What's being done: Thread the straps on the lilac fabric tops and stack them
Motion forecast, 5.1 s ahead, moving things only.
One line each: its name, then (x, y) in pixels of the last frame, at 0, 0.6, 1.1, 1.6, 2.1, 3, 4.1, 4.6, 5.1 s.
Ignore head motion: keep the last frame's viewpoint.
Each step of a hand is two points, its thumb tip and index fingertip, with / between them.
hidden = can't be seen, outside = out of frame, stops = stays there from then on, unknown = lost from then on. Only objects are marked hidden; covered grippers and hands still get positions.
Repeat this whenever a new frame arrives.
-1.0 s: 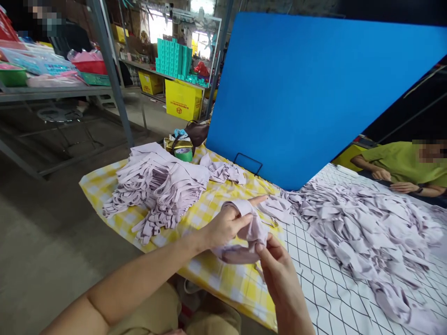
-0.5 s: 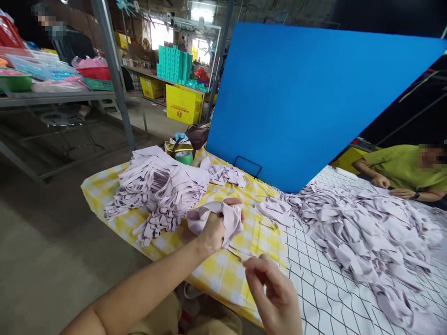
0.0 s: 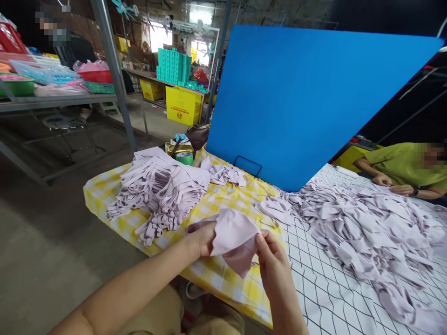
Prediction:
lilac fabric top with straps: (235, 238) (247, 245) (248, 281) (246, 271) (242, 265) (248, 246) (242, 268) (281, 267) (275, 244)
left hand: (236, 220)/(245, 230) (243, 228)/(253, 238) (235, 272)/(242, 250) (241, 258)/(246, 258) (247, 234)/(252, 245) (208, 234)/(210, 232) (220, 251)/(224, 252) (222, 225)/(217, 230) (233, 200)/(214, 203)
right hand: (256, 234)/(254, 243) (263, 241)/(267, 238) (274, 276)/(270, 278) (256, 262)/(251, 264) (264, 251)/(259, 258) (272, 272)/(276, 284) (260, 287)/(266, 306) (357, 285)/(349, 278) (358, 252)/(350, 265)

